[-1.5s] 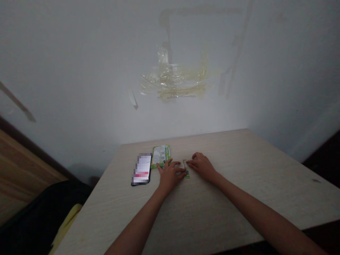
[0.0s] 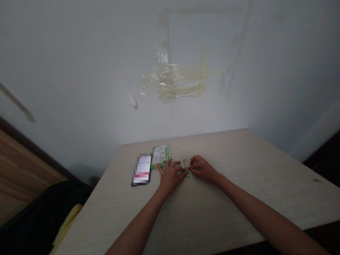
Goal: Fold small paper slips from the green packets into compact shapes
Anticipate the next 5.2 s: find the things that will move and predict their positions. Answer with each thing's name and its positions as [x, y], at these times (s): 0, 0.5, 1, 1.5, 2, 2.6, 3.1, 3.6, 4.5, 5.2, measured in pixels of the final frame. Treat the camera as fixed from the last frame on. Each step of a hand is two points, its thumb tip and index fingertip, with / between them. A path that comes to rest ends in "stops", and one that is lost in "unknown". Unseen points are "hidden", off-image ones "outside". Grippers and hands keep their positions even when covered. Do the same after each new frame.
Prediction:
right hand: [190, 170]/[187, 170] [192, 176]/[189, 176] [192, 180]/[191, 180] [192, 178]/[190, 178] [191, 173]/[189, 173] [189, 166]/[188, 165] [188, 163]/[187, 161] [189, 163]/[186, 159] [193, 165]/[192, 163] [190, 166]/[190, 164]

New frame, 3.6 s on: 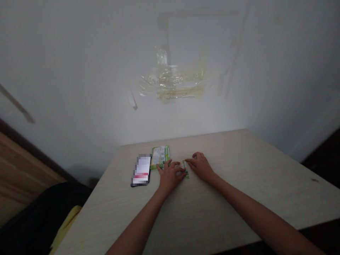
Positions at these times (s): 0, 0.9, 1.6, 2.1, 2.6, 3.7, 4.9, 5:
left hand: [185, 174]/[186, 171] [183, 173]/[184, 169] [182, 171]/[184, 168] [184, 169]/[184, 168] [185, 170]/[185, 167] [182, 167]/[184, 164] [181, 169]/[183, 169] [181, 169]/[183, 169]

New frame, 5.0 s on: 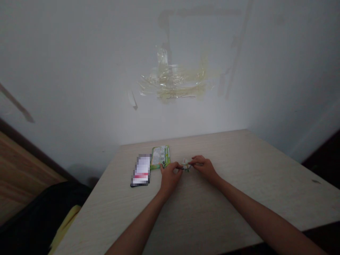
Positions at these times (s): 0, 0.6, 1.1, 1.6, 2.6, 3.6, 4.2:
left hand: [181, 169]/[183, 169] [182, 167]/[181, 165] [182, 167]/[182, 164] [182, 166]/[183, 165] [185, 171]/[184, 168] stops

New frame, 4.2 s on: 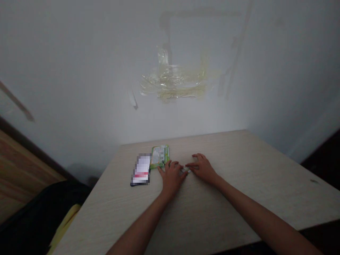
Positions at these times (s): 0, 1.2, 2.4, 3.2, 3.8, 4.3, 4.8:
right hand: [191, 167]/[188, 164] [192, 167]/[190, 165] [193, 168]/[190, 167] [191, 167]/[188, 164] [192, 167]/[191, 167] [192, 172]/[188, 171] [191, 173]/[188, 172]

